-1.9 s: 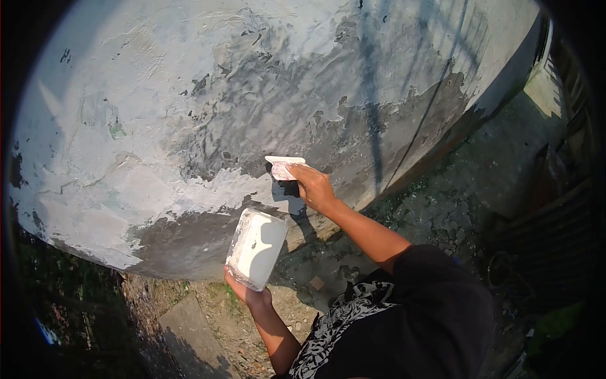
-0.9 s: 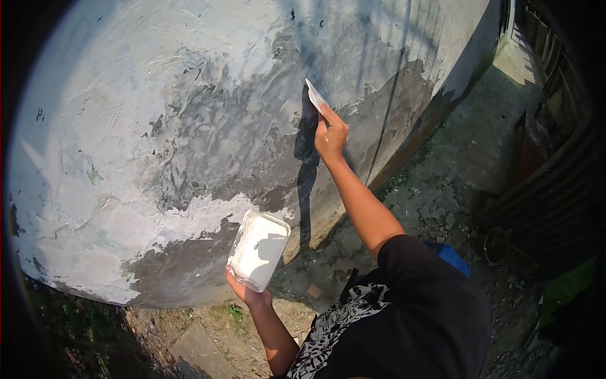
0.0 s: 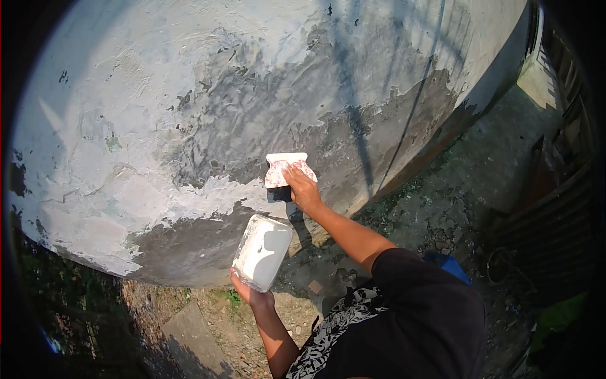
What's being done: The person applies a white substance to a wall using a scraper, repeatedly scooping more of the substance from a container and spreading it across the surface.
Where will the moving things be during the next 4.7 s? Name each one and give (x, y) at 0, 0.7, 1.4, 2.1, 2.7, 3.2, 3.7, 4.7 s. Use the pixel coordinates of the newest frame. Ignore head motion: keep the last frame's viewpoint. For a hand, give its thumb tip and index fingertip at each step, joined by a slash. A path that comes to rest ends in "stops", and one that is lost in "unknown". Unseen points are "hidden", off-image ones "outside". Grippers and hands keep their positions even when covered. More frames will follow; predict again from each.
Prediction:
white plastic putty container: (262, 252) (284, 248) (266, 270) (270, 277) (253, 262) (231, 258) (213, 260) (209, 263)
pink and white plastic scraper: (287, 169) (323, 179) (261, 289) (273, 252) (264, 231) (222, 169) (219, 203) (247, 150)
left hand: (230, 271)/(240, 255) (242, 264)/(252, 253) (237, 272)/(249, 260) (237, 281)/(250, 271) (228, 279)/(237, 267) (209, 283)/(216, 271) (191, 280)/(199, 270) (186, 278)/(197, 269)
right hand: (295, 185)/(285, 171) (330, 183)/(327, 170) (282, 282)/(271, 279) (278, 254)/(271, 238) (263, 224)/(256, 216) (228, 177)/(223, 167) (233, 216)/(217, 208) (245, 164)/(244, 151)

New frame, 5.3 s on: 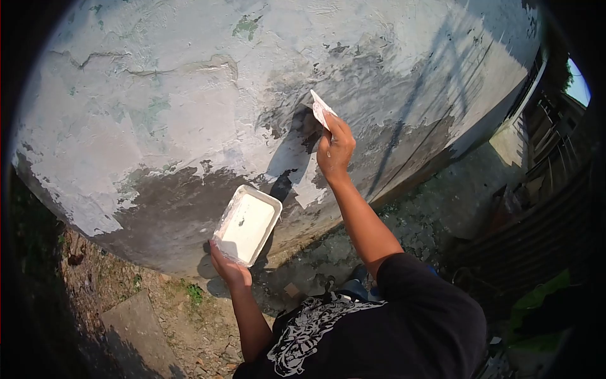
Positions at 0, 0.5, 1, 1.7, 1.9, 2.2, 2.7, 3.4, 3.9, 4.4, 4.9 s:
white plastic putty container: (247, 226) (240, 232) (234, 245) (228, 238) (240, 238) (234, 233) (251, 233) (264, 225) (277, 214) (292, 223) (280, 221)
pink and white plastic scraper: (322, 109) (284, 149) (260, 179) (271, 170) (326, 137) (269, 168) (348, 141) (362, 160) (341, 165) (324, 194) (284, 225)
left hand: (209, 243)/(217, 234) (205, 251)/(213, 242) (201, 263)/(209, 253) (195, 259)/(206, 244) (204, 257)/(212, 244) (200, 252)/(209, 239) (216, 247)/(225, 239) (226, 239)/(233, 230) (235, 224)/(246, 216) (257, 220)/(266, 213) (240, 223)/(251, 213)
right hand: (323, 133)/(321, 115) (289, 167)/(279, 149) (265, 194)/(255, 179) (284, 183)/(276, 171) (324, 156)/(329, 139) (276, 185)/(273, 169) (342, 149)/(346, 144) (350, 164)/(348, 161) (347, 168)/(344, 161) (336, 202)/(334, 189) (314, 216)/(305, 212)

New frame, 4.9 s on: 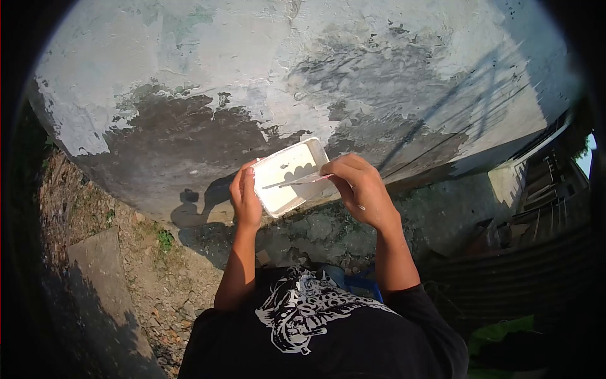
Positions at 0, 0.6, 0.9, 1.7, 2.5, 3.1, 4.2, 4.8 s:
white plastic putty container: (291, 176) (282, 189) (294, 184) (343, 159) (320, 158) (302, 161) (288, 173) (297, 173)
pink and white plastic scraper: (301, 180) (318, 167) (347, 169) (417, 141) (408, 143) (387, 124) (376, 114) (400, 109)
left hand: (247, 168)/(260, 161) (243, 180)/(258, 174) (253, 175)/(267, 171) (313, 149)/(318, 150) (300, 154)/(295, 151) (283, 161)/(278, 157) (267, 178)/(261, 173) (275, 179)/(266, 173)
right hand: (335, 178)/(329, 171) (329, 177)/(327, 169) (357, 172)/(353, 162) (415, 143)/(413, 142) (404, 150)/(402, 149) (387, 144)/(390, 132) (372, 129)/(381, 117) (392, 123)/(400, 114)

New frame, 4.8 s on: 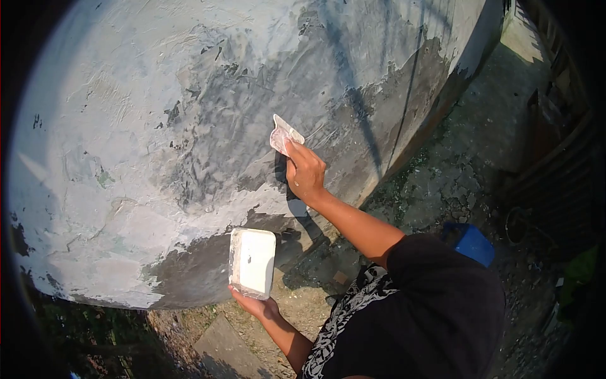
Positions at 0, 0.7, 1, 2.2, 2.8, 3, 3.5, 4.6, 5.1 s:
white plastic putty container: (252, 262) (273, 243) (283, 243) (267, 267) (261, 282) (258, 289) (249, 275) (236, 264) (241, 260)
pink and white plastic scraper: (285, 135) (306, 138) (336, 145) (285, 146) (297, 151) (266, 174) (253, 223) (264, 300) (264, 266)
left hand: (227, 289)/(233, 276) (243, 267)/(252, 251) (252, 265)/(262, 250) (242, 294)/(247, 277) (238, 308)/(244, 293) (235, 316)/(241, 301) (224, 293)/(232, 282) (214, 272)/(226, 269) (222, 271)/(232, 265)
right hand: (290, 158)/(287, 142) (310, 162)/(310, 147) (340, 155)/(339, 150) (287, 167)/(286, 146) (303, 172)/(299, 160) (270, 195)/(266, 179) (259, 225)/(253, 215) (280, 310)/(260, 306) (268, 268)/(266, 259)

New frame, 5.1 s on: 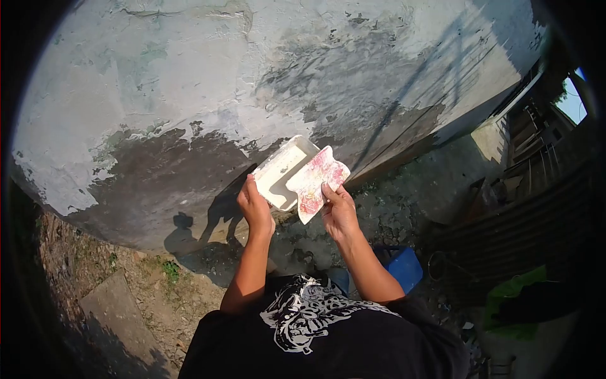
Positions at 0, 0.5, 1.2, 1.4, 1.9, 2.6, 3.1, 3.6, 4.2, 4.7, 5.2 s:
white plastic putty container: (283, 171) (278, 170) (288, 192) (296, 199) (290, 189) (284, 188) (279, 191) (281, 181) (262, 189) (233, 203) (236, 193)
pink and white plastic scraper: (317, 182) (309, 195) (338, 179) (339, 173) (376, 151) (313, 176) (316, 197) (309, 211) (340, 144) (307, 121) (344, 120)
left hand: (247, 176)/(262, 175) (236, 176)/(250, 172) (247, 179)/(260, 182) (257, 181)/(271, 184) (247, 177)/(260, 183) (254, 182)/(257, 174) (254, 185)/(256, 179) (254, 181)/(258, 187) (223, 193)/(237, 190) (198, 209)/(208, 205) (198, 199)/(211, 195)
right hand: (326, 184)/(323, 175) (316, 197)/(312, 188) (343, 171)/(336, 167) (341, 165)/(337, 163) (382, 156)/(382, 147) (323, 175)/(324, 165) (313, 188)/(313, 181) (305, 203)/(302, 200) (351, 147)/(353, 141) (298, 131)/(313, 124) (338, 130)/(341, 125)

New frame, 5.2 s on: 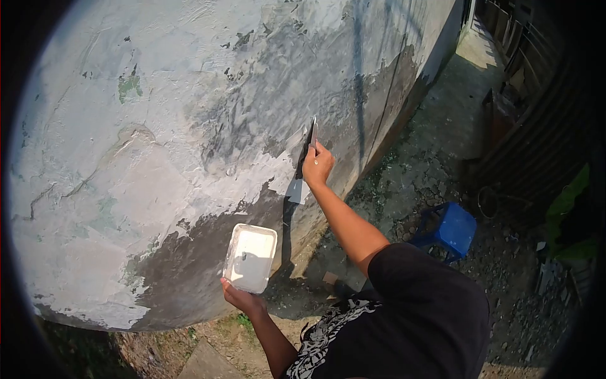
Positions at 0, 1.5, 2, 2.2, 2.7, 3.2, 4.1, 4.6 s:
white plastic putty container: (250, 259) (230, 284) (231, 285) (226, 288) (230, 286) (232, 279) (226, 288) (220, 290)
pink and white plastic scraper: (313, 134) (257, 154) (280, 154) (237, 181) (286, 157) (304, 166) (293, 150) (232, 193)
left hand: (219, 281)/(230, 270) (207, 309)/(211, 299) (208, 311)/(213, 300) (205, 314)/(209, 302) (207, 311)/(212, 300) (208, 303)/(212, 293) (205, 316)/(211, 302) (199, 319)/(206, 305)
right hand: (312, 148)/(314, 140) (255, 181)/(257, 162) (280, 176)/(283, 162) (240, 203)/(239, 186) (280, 173)/(283, 166) (298, 179)/(298, 168) (288, 162)/(295, 151) (245, 208)/(241, 199)

